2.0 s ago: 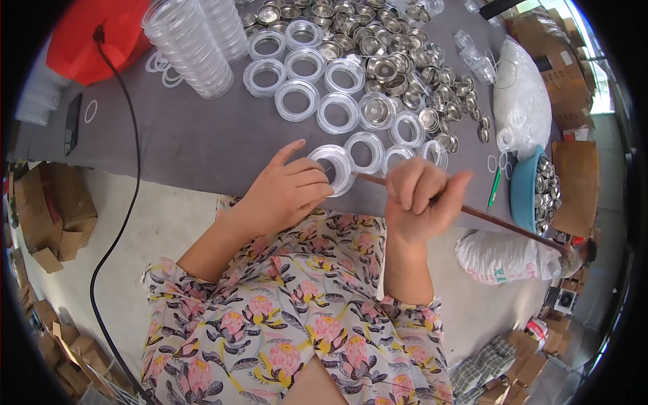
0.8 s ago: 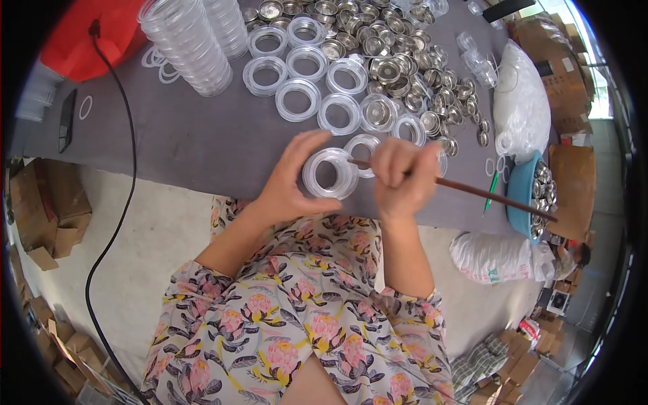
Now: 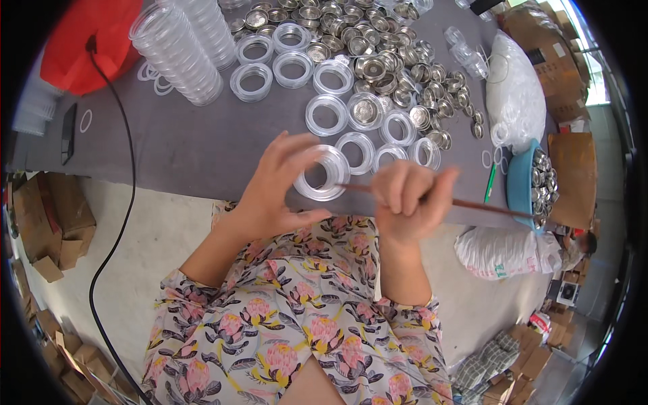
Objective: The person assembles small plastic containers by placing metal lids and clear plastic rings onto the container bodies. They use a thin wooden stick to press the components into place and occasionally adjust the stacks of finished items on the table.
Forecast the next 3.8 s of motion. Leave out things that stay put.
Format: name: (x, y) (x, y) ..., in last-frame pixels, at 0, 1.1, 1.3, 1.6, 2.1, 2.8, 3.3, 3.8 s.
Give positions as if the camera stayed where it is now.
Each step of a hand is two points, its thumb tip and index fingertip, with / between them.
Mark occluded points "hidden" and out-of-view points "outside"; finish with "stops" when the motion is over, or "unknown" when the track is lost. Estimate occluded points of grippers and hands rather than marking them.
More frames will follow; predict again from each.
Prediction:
thin brown wooden stick: (441, 200) (405, 167) (432, 188) (418, 160) (435, 111) (458, 197) (454, 179) (430, 162)
clear plastic ring: (251, 82) (251, 82) (251, 82) (251, 82) (251, 82) (272, 92) (321, 164) (320, 165)
left hand: (324, 203)/(325, 150) (330, 199)/(315, 137) (330, 200)/(315, 137) (332, 200)/(318, 137) (331, 197)/(316, 135) (271, 127)/(280, 110) (319, 197)/(324, 143) (331, 202)/(320, 133)
right hand: (461, 167)/(410, 212) (402, 127)/(367, 185) (442, 151)/(393, 200) (419, 121)/(376, 168) (393, 84)/(373, 148) (470, 162)/(414, 192) (459, 142)/(418, 196) (416, 113)/(374, 171)

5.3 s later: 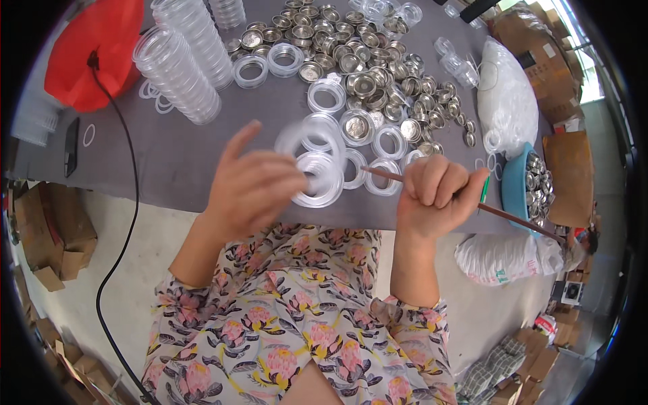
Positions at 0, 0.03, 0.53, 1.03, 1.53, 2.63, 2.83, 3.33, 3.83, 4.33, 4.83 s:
thin brown wooden stick: (466, 200) (466, 201) (425, 188) (430, 145) (428, 122) (437, 124) (454, 101) (282, 190) (262, 148) (330, 193) (349, 196)
short stack of clear plastic rings: (315, 180) (315, 180) (315, 182) (316, 183) (316, 184) (317, 179) (316, 179) (295, 157) (232, 166) (274, 172) (191, 142)
clear plastic ring: (301, 148) (314, 167) (314, 180) (315, 180) (316, 182) (319, 178) (320, 178) hidden hidden hidden hidden
left hand: (285, 176)/(298, 169) (288, 197)/(305, 193) (334, 216)/(315, 144) (334, 216)/(317, 150) (334, 217)/(315, 150) (330, 210)/(309, 144) (325, 207)/(306, 145) (276, 191)/(256, 148) (221, 177)/(200, 133) (285, 200)/(247, 152) (219, 163)/(174, 133)
right hand: (489, 170)/(442, 207) (494, 171)/(445, 208) (422, 146)/(381, 207) (396, 110)/(387, 185) (380, 98)/(382, 179) (383, 81)/(354, 151) (394, 91)/(371, 150) (299, 192)/(302, 170) (256, 178)/(257, 164) (303, 205)/(304, 182) (317, 199)/(312, 177)

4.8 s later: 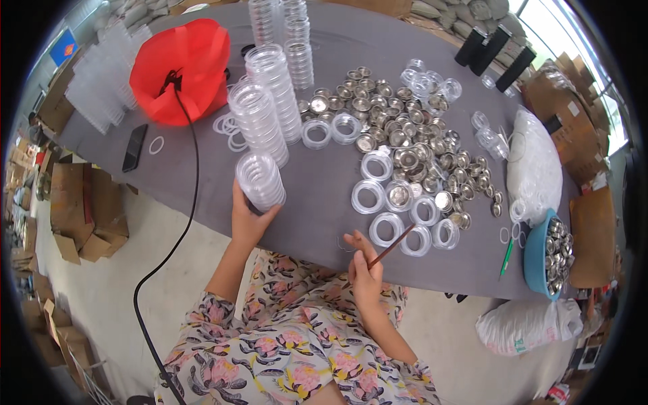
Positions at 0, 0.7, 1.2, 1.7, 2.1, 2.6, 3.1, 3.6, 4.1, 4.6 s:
thin brown wooden stick: (385, 252) (426, 273) (427, 264) (407, 231) (403, 233) (443, 275) (444, 279) (444, 281) (437, 273) (420, 231)
clear plastic ring: (316, 134) (314, 132) (341, 246) (343, 244) (344, 245) (344, 228) (344, 228) (344, 228) hidden hidden
clear plastic ring: (345, 129) (345, 129) (345, 129) (345, 129) (345, 129) (345, 129) (350, 218) (347, 222) (346, 230) (346, 229)
left hand: (278, 206)/(245, 170) (326, 150)/(327, 132) (331, 267)/(341, 246) (348, 265)/(342, 221) (350, 265)/(342, 220) (353, 163)/(354, 139) (334, 236)/(346, 229) (337, 242)/(348, 230) (337, 254)/(346, 246) (346, 254)/(346, 208)
right hand: (358, 251)/(356, 233) (415, 254)/(387, 246) (431, 242)/(395, 268) (396, 211)/(374, 241) (386, 212)/(369, 247) (449, 252)/(410, 269) (451, 255)/(410, 276) (449, 256)/(408, 276) (442, 248)/(402, 270) (414, 206)/(391, 243)

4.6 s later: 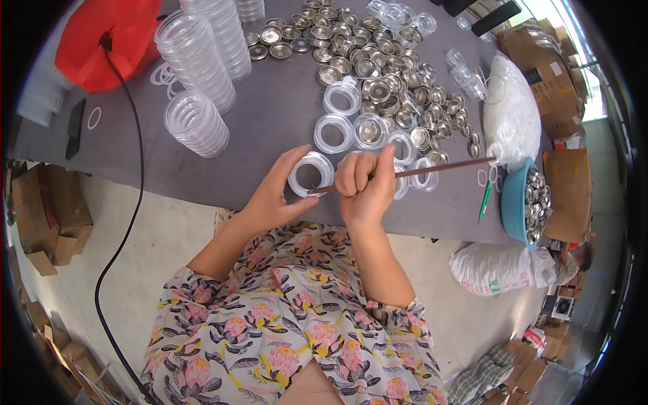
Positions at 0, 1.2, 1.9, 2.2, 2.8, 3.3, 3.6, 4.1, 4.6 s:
thin brown wooden stick: (403, 174) (392, 169) (398, 154) (391, 158) (431, 191) (442, 211) (440, 207) (390, 158) (391, 141)
clear plastic ring: (333, 134) (333, 134) (333, 134) (333, 134) (333, 134) (337, 120) (310, 171) stops
left hand: (314, 203)/(309, 149) (315, 195)/(309, 169) (319, 197)/(306, 150) (319, 198)/(303, 148) (317, 157)/(321, 135) (327, 141)/(328, 138) (293, 198)/(300, 192) (322, 201)/(308, 146) (324, 202)/(311, 148)
right hand: (394, 145)/(368, 189) (372, 139)/(348, 185) (381, 121)/(353, 163) (369, 128)/(353, 175) (441, 161)/(400, 191) (450, 182)/(406, 208) (452, 177)/(404, 207) (388, 125)/(355, 166) (377, 113)/(353, 160)

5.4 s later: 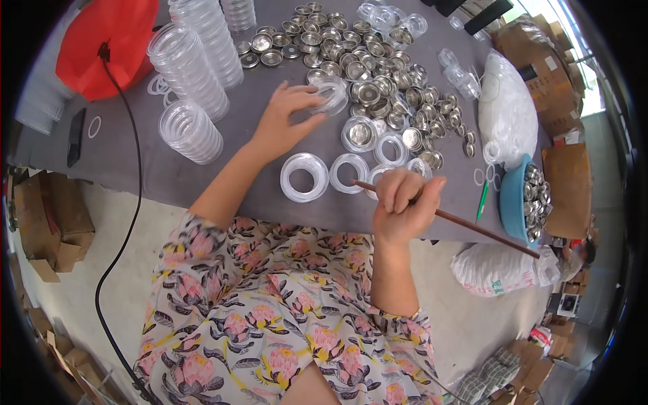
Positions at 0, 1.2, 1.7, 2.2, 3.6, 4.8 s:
thin brown wooden stick: (446, 216) (420, 150) (378, 120) (327, 193) (409, 166) (422, 126)
clear plastic ring: (328, 96) (310, 180) (307, 180) (307, 176) hidden hidden
clear plastic ring: (349, 173) hidden hidden (349, 173) (314, 180) (317, 176)
left hand: (319, 122)/(325, 109) (324, 210)/(304, 151) (322, 205)/(301, 149) (322, 202)/(297, 149) (330, 211)/(316, 148) (334, 202)/(314, 146)
right hand: (447, 179)/(403, 212) (374, 120)/(362, 184) (352, 97)/(341, 148) (344, 200)/(347, 186) (409, 138)/(373, 187) (390, 91)/(362, 145)

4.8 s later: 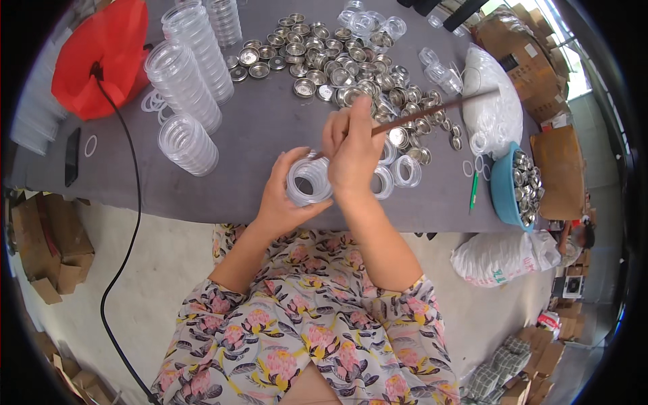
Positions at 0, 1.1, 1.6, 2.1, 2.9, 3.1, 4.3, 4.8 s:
thin brown wooden stick: (401, 122) (303, 207) (437, 169) (429, 174) (405, 129) (414, 143) (371, 162) (334, 210)
clear plastic ring: (378, 182) (307, 170) (312, 173) (313, 176) (313, 176) (315, 177) (311, 174) hidden
clear plastic ring: (383, 151) (383, 151) (383, 151) (383, 151) (383, 151) (382, 151) (381, 150) (323, 160)
left hand: (327, 203)/(305, 151) (316, 201)/(294, 138) (327, 203)/(310, 142) (332, 205)/(311, 147) (332, 198)/(310, 144) (333, 200)/(311, 146) (328, 200)/(302, 145) (328, 197)/(306, 134)
right hand: (369, 92)/(347, 145) (323, 201)/(315, 185) (435, 141)/(401, 187) (424, 140)/(380, 180) (372, 98)/(349, 157) (396, 113)/(375, 169) (373, 162)/(379, 159) (341, 192)/(333, 181)

